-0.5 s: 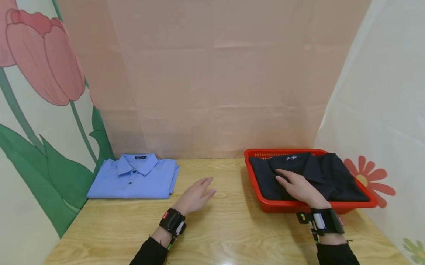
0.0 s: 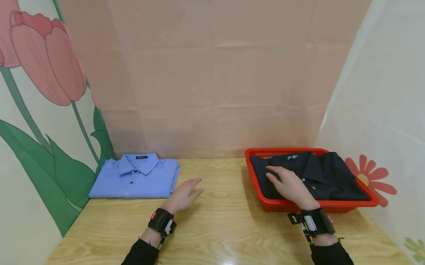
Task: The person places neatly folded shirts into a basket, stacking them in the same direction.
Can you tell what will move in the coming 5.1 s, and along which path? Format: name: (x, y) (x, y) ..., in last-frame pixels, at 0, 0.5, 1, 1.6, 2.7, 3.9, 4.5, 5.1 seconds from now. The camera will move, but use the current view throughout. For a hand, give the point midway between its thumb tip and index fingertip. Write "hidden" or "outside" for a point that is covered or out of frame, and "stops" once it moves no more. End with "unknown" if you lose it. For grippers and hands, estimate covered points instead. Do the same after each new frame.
folded light blue shirt: (136, 177) (136, 177) (136, 177) (137, 178) (141, 179) (144, 183) (151, 185) (156, 188)
left hand: (214, 184) (197, 185) (178, 189) (180, 193) (142, 186) unknown
right hand: (277, 172) (262, 176) (236, 192) (219, 203) (188, 193) (186, 195) (195, 190) (192, 187)

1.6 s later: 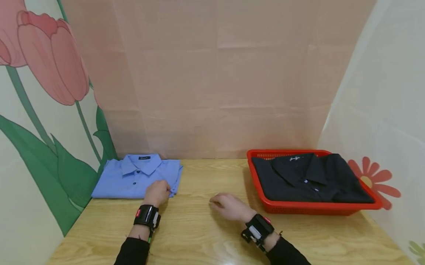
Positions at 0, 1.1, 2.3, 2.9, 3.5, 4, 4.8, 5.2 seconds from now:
folded light blue shirt: (139, 178) (143, 180) (146, 183) (153, 185) (157, 188) (159, 189) (169, 184) (175, 179)
left hand: (182, 194) (144, 186) unknown
right hand: (221, 204) (189, 193) (188, 196) (196, 191) (194, 187) (198, 182) (201, 183) (208, 178)

